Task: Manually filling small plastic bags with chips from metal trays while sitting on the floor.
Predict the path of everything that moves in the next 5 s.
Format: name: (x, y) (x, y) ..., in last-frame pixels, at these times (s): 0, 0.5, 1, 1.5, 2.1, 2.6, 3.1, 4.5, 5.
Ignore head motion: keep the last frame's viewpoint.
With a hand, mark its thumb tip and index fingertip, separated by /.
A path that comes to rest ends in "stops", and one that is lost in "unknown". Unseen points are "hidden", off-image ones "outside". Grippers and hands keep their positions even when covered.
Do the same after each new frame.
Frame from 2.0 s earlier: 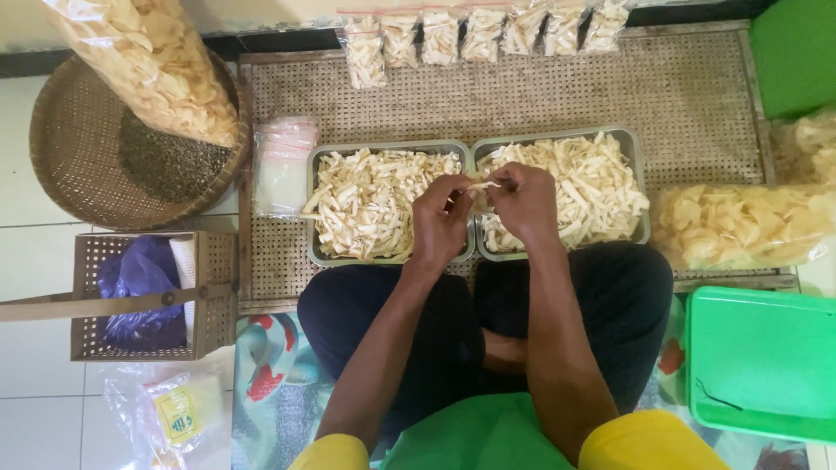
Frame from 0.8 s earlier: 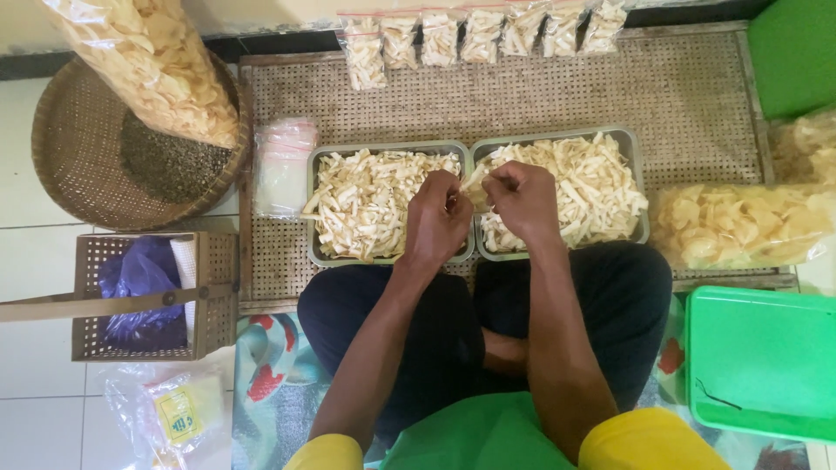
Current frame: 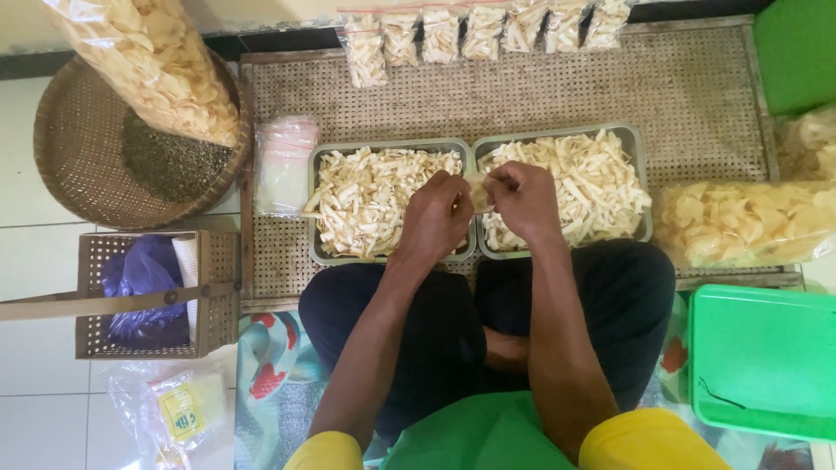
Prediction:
small clear zip bag of chips: (478, 193) (476, 190) (465, 186) (462, 190) (482, 188) (489, 185) (494, 189) (480, 201) (476, 202)
left hand: (463, 199)/(468, 192) (437, 207)/(434, 158) (465, 205)/(443, 164) (434, 178)/(435, 161) (410, 163)/(399, 156) (355, 193)/(352, 180) (364, 174)/(359, 162) (475, 193)/(491, 183) (469, 194)/(486, 175)
right hand: (492, 183)/(484, 181) (492, 181)/(484, 180) (504, 171)/(499, 172) (488, 175)/(482, 176) (495, 179)/(488, 183) (501, 175)/(495, 180) (507, 182)/(500, 184) (485, 181)/(482, 190) (485, 185)/(480, 193)

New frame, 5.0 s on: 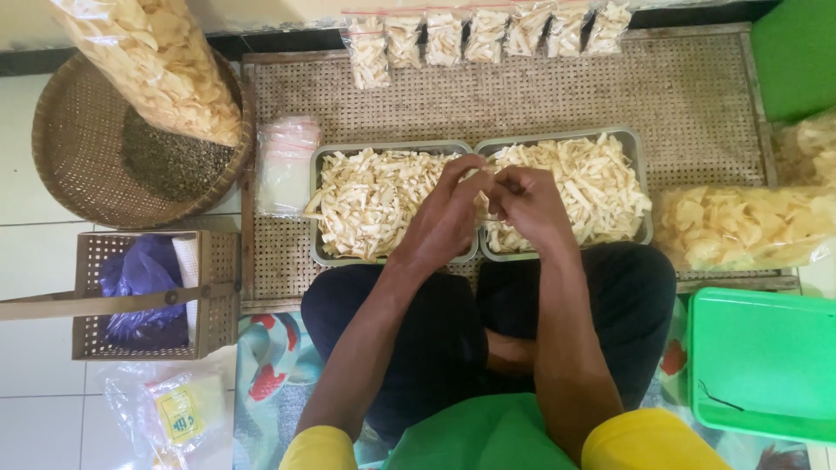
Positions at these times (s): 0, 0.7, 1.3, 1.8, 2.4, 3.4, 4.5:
small clear zip bag of chips: (482, 202) (478, 199) (476, 199) (478, 202) (478, 203) (506, 171) (508, 173)
left hand: (476, 194)/(493, 176) (462, 212)/(458, 195) (452, 209)/(448, 204) (465, 217)/(456, 196) (459, 202)/(460, 192) (396, 154)/(394, 147) (397, 190)/(400, 171)
right hand: (491, 185)/(485, 194) (502, 179)/(500, 187) (518, 160)/(506, 176) (504, 185)/(510, 193) (507, 185)/(503, 181) (527, 161)/(518, 163) (528, 160)/(522, 164)

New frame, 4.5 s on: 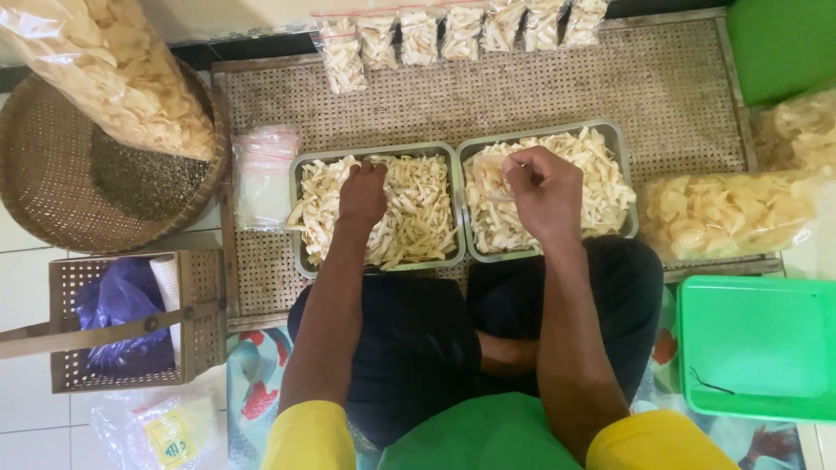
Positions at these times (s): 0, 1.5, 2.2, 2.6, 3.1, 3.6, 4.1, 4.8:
small clear zip bag of chips: (491, 176) (450, 206) (451, 214) (450, 217) (445, 217) (446, 216) (445, 216) (446, 209)
pale chip stick: hidden (452, 187) (457, 202) (460, 213) (448, 209) (446, 207) hidden hidden
left hand: (381, 193)/(382, 174) (434, 185)/(439, 182) (444, 196)/(454, 191) (439, 199)/(449, 200) (420, 196)/(433, 202) (430, 202)/(438, 177) (425, 191)/(430, 167) (433, 214)/(451, 222)
right hand: (510, 162)/(504, 166) (463, 193)/(455, 195) (454, 197)/(453, 199) stops

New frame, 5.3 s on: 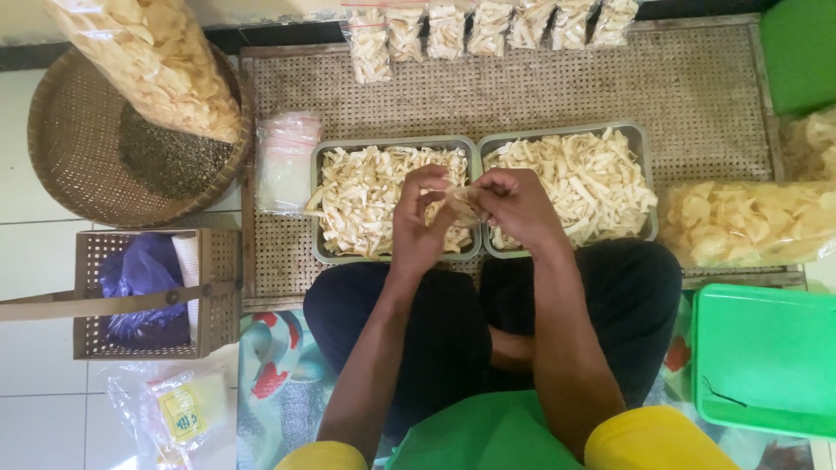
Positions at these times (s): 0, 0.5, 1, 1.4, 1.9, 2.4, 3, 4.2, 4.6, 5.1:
small clear zip bag of chips: (460, 202) (464, 194) (464, 196) (462, 198) (458, 197) (463, 202) (476, 209) (468, 188) (479, 185) (490, 182)
left hand: (457, 199)/(449, 184) (453, 196)/(442, 186) (459, 201)/(435, 171) (455, 201)/(438, 173) (455, 207)/(439, 173) (459, 208)/(443, 178) (479, 206)/(479, 185) (447, 161)/(452, 166) (457, 160)/(455, 161) (470, 158)/(469, 158)
right hand: (475, 193)/(467, 198) (486, 183)/(484, 177) (493, 181)/(490, 185) (485, 180)/(491, 194) (482, 194)/(487, 188) (486, 194)/(487, 195) (485, 191)/(481, 193) (487, 184)/(487, 183) (502, 174)/(507, 166) (509, 163)/(513, 164)

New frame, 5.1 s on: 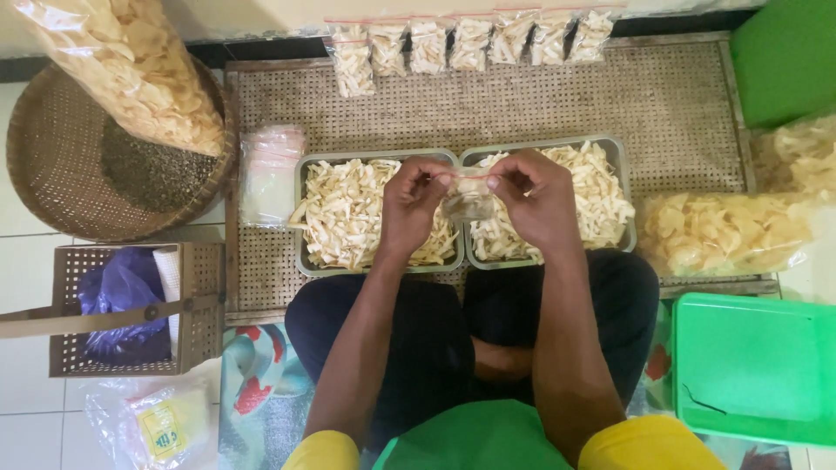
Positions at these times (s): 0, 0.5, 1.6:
right hand: (487, 176)/(490, 177) (482, 169)/(489, 159) (478, 171)/(485, 175)

